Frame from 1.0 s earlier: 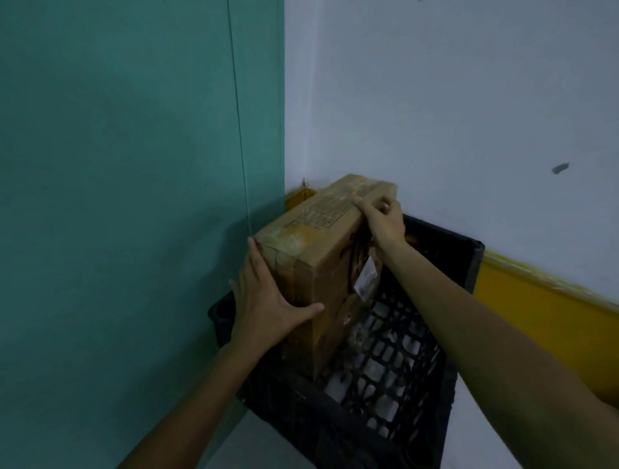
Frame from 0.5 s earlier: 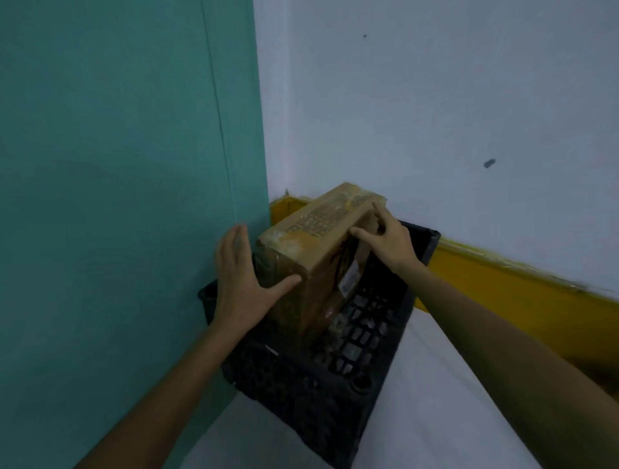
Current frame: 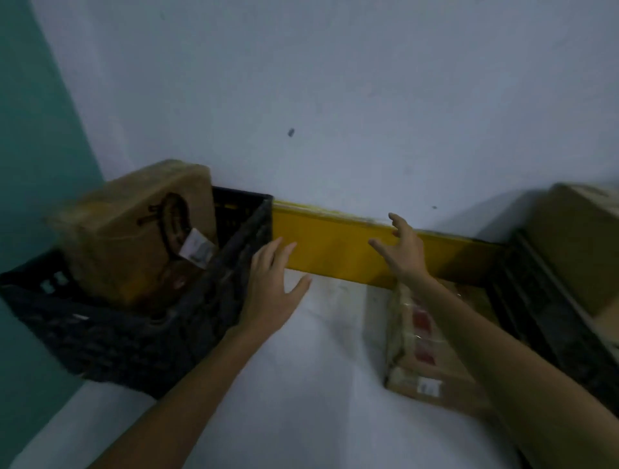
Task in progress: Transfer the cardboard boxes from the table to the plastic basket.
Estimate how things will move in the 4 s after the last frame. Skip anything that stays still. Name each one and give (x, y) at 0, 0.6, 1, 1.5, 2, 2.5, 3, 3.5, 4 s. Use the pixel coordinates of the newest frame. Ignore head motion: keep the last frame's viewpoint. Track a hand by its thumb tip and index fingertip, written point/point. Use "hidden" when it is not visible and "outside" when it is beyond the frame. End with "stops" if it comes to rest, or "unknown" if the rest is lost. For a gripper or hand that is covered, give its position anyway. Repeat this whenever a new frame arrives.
cardboard box with red tape: (437, 346) (463, 340) (468, 345) (504, 281) (439, 306) (307, 189) (157, 150) (174, 170) (175, 236)
left hand: (314, 272)/(294, 245) (436, 388)/(414, 339) (414, 339)/(377, 293) (406, 283)/(366, 221) (360, 254)/(329, 232) (260, 197)/(210, 152) (153, 197)/(66, 144) (196, 221)/(124, 171) (186, 252)/(172, 240)
right hand: (369, 239)/(390, 214) (458, 369)/(478, 353) (502, 298)/(486, 304) (548, 233)/(546, 210) (442, 249)/(469, 188) (346, 159)/(363, 86) (223, 143)/(219, 77) (237, 172)/(231, 120) (215, 240)/(218, 213)

